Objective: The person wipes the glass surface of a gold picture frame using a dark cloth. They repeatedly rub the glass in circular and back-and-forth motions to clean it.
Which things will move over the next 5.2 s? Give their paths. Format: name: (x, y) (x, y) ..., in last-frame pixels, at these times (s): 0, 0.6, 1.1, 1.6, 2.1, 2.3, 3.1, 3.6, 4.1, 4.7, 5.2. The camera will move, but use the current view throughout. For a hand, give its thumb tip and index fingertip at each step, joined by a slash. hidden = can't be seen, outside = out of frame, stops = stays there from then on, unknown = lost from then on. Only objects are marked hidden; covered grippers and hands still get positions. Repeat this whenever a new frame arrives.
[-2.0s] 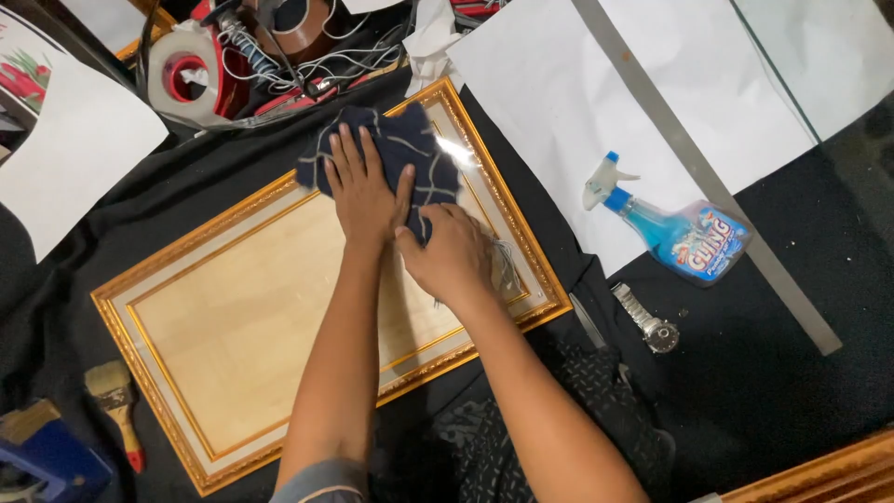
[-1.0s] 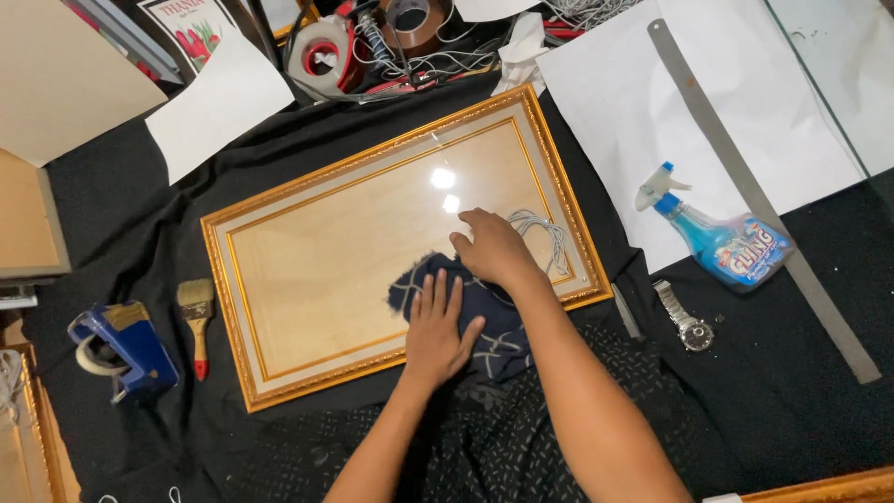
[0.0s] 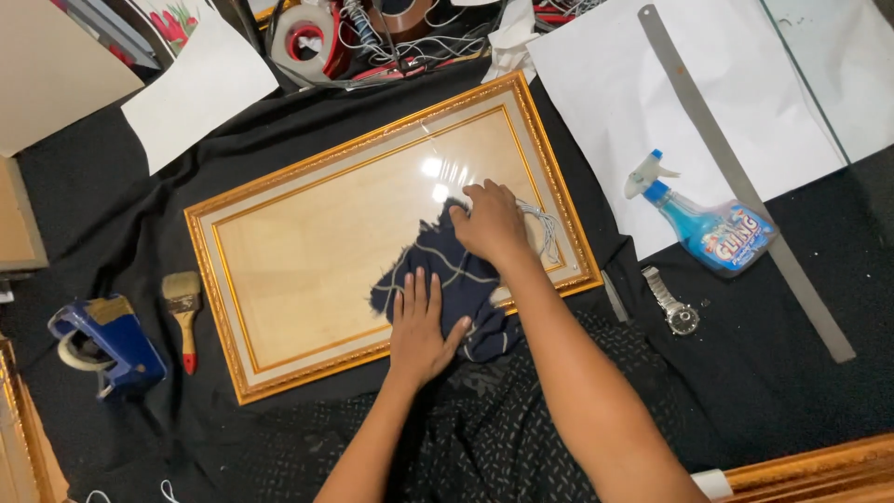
dark blue checked cloth: (444, 286) (426, 255) (409, 180) (435, 312) (401, 238) (383, 187) (419, 311) (413, 302) (373, 190) (392, 273) (395, 301)
left hand: (469, 321)/(437, 276) (445, 238)/(406, 202) (428, 174)/(383, 142) (446, 356)/(426, 311) (418, 215)/(376, 186) (395, 163)/(345, 140) (429, 344)/(399, 304) (286, 380)/(228, 341) (292, 384)/(234, 346) (293, 381)/(227, 346) (291, 378)/(226, 345)
right hand: (453, 208)/(465, 191) (450, 211)/(461, 194) (448, 198)/(456, 182) (444, 226)/(456, 204) (442, 216)/(450, 199) (442, 213)/(449, 195) (427, 249)/(431, 227) (388, 330)/(400, 288) (328, 185)/(350, 137) (359, 291)/(369, 245) (361, 313)/(375, 271)

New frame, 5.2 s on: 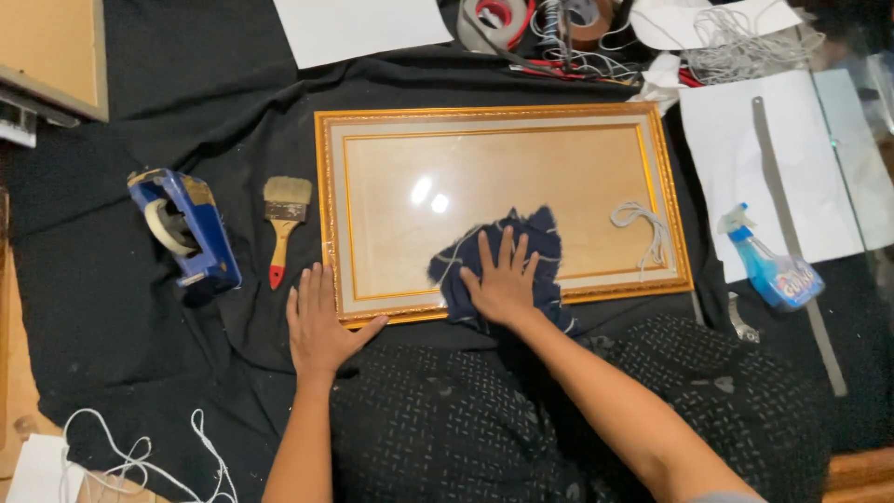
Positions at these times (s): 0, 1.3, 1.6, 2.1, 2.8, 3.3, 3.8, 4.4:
dark blue checked cloth: (500, 268) (463, 288) (443, 226) (437, 173) (422, 299) (391, 238) (395, 180) (515, 279)
left hand: (387, 317)/(327, 266) (392, 326)/(319, 275) (392, 326)/(320, 277) (390, 323)/(318, 271) (375, 323)/(325, 274) (391, 319)/(321, 272) (384, 312)/(327, 272) (361, 300)/(322, 271)
right hand: (464, 271)/(483, 236) (429, 316)/(429, 284) (402, 220)/(410, 181) (390, 144)/(407, 105) (379, 336)/(374, 311) (343, 233)/(326, 223) (335, 174)/(336, 138) (495, 305)/(479, 274)

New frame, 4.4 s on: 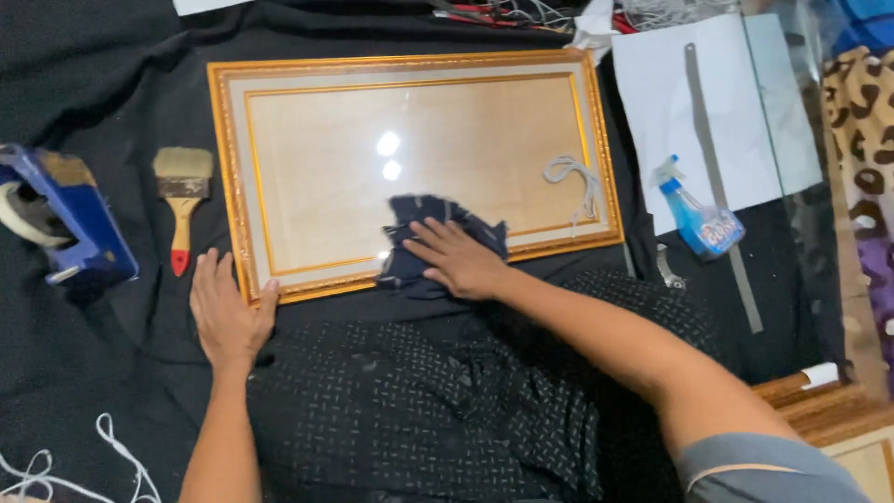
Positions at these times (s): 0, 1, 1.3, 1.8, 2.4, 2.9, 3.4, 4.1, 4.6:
dark blue checked cloth: (441, 245) (439, 219) (309, 233) (442, 210) (496, 171) (275, 207) (470, 172) (368, 149) (294, 156)
left hand: (275, 282)/(226, 254) (245, 278)/(226, 261) (249, 283)/(236, 276) (256, 275)/(232, 263) (251, 276)/(220, 257) (255, 279)/(222, 260) (251, 280)/(222, 259) stops
right hand: (423, 274)/(404, 243) (427, 253)/(403, 228) (283, 276)/(257, 244) (425, 210)/(424, 171) (470, 157)/(498, 132) (228, 216)/(224, 173) (486, 144)/(498, 112) (327, 126)/(347, 90) (285, 115)/(282, 78)

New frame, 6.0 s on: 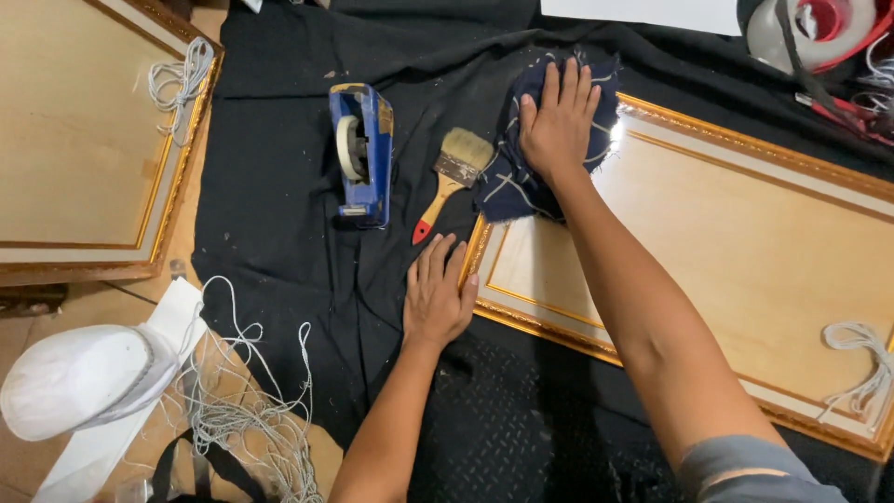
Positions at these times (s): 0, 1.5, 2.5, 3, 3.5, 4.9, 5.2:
dark blue checked cloth: (548, 137) (785, 348) (813, 375) (835, 248) (821, 233) (756, 194) (670, 287)
left hand: (474, 275)/(463, 245) (481, 284)/(461, 243) (488, 290)/(465, 249) (488, 289)/(463, 249) (493, 289)/(467, 250) (489, 286)/(468, 251) (475, 280)/(465, 249)
right hand: (523, 97)/(551, 65) (862, 326)/outside (824, 450)/(841, 410) (806, 262)/(849, 225) (772, 251)/(821, 223) (708, 194)/(757, 164) (625, 310)/(654, 279)

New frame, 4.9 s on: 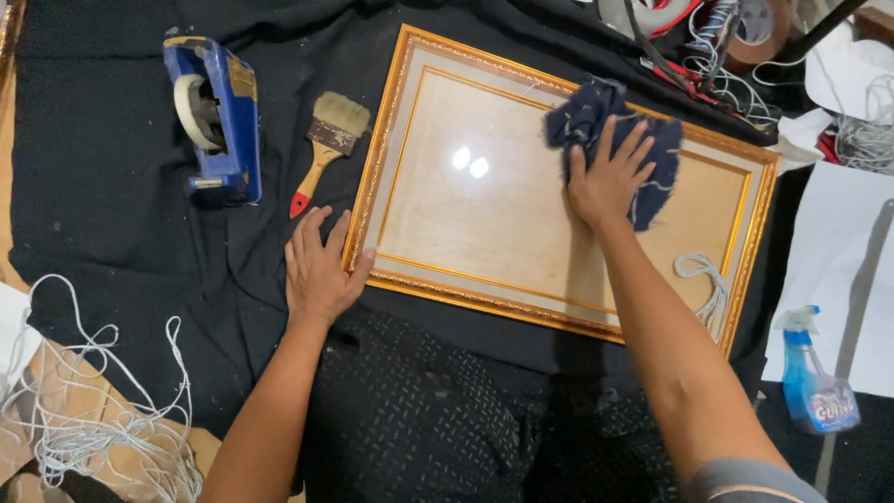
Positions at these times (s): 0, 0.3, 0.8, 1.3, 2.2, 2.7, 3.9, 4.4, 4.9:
dark blue checked cloth: (615, 147) (550, 239) (526, 280) (552, 120) (447, 268) (442, 75) (453, 276) (456, 282) (678, 345)
left hand: (372, 250)/(347, 217) (358, 246)/(345, 215) (370, 255)/(345, 213) (372, 261)/(348, 216) (372, 257)/(348, 214) (371, 252)/(348, 210) (359, 241)/(345, 221) (344, 245)/(338, 226) (350, 240)/(341, 225)
right hand: (574, 148)/(612, 119) (510, 263)/(536, 233) (494, 306)/(502, 276) (521, 116)/(546, 75) (417, 302)/(413, 268) (399, 62)/(410, 21) (617, 332)/(631, 297) (407, 288)/(409, 243) (673, 365)/(670, 323)

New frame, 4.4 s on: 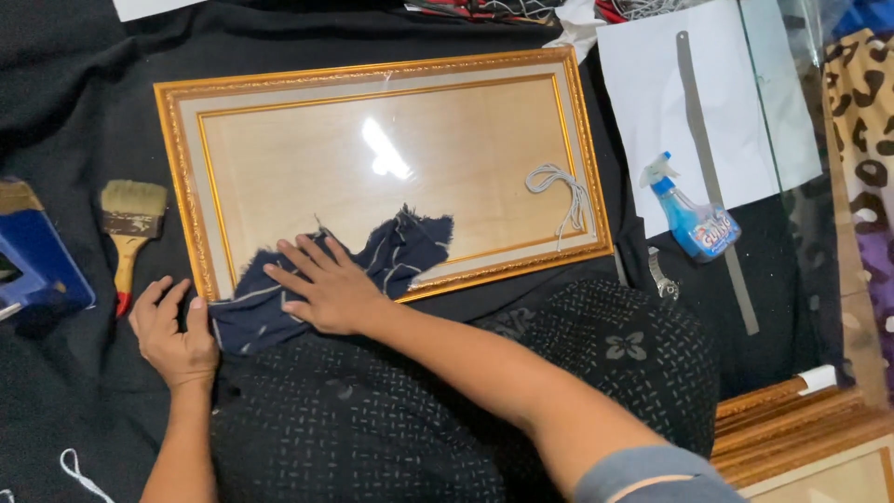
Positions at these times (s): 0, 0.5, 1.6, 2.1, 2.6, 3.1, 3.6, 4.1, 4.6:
dark blue checked cloth: (338, 279) (575, 239) (386, 260) (547, 187) (331, 220) (422, 182) (536, 160) (284, 180) (412, 133)
left hand: (195, 297)/(185, 282) (200, 289)/(188, 279) (208, 291)/(190, 277) (204, 290)/(185, 282) (205, 285)/(189, 274) (210, 286)/(193, 274) (203, 290)/(189, 278) stops
right hand: (284, 308)/(266, 265) (569, 260)/(551, 224) (350, 273)/(327, 238) (521, 170)/(541, 139) (229, 223)/(227, 176) (392, 173)/(406, 126) (484, 126)/(517, 102) (166, 174)/(175, 124) (388, 94)/(395, 69)

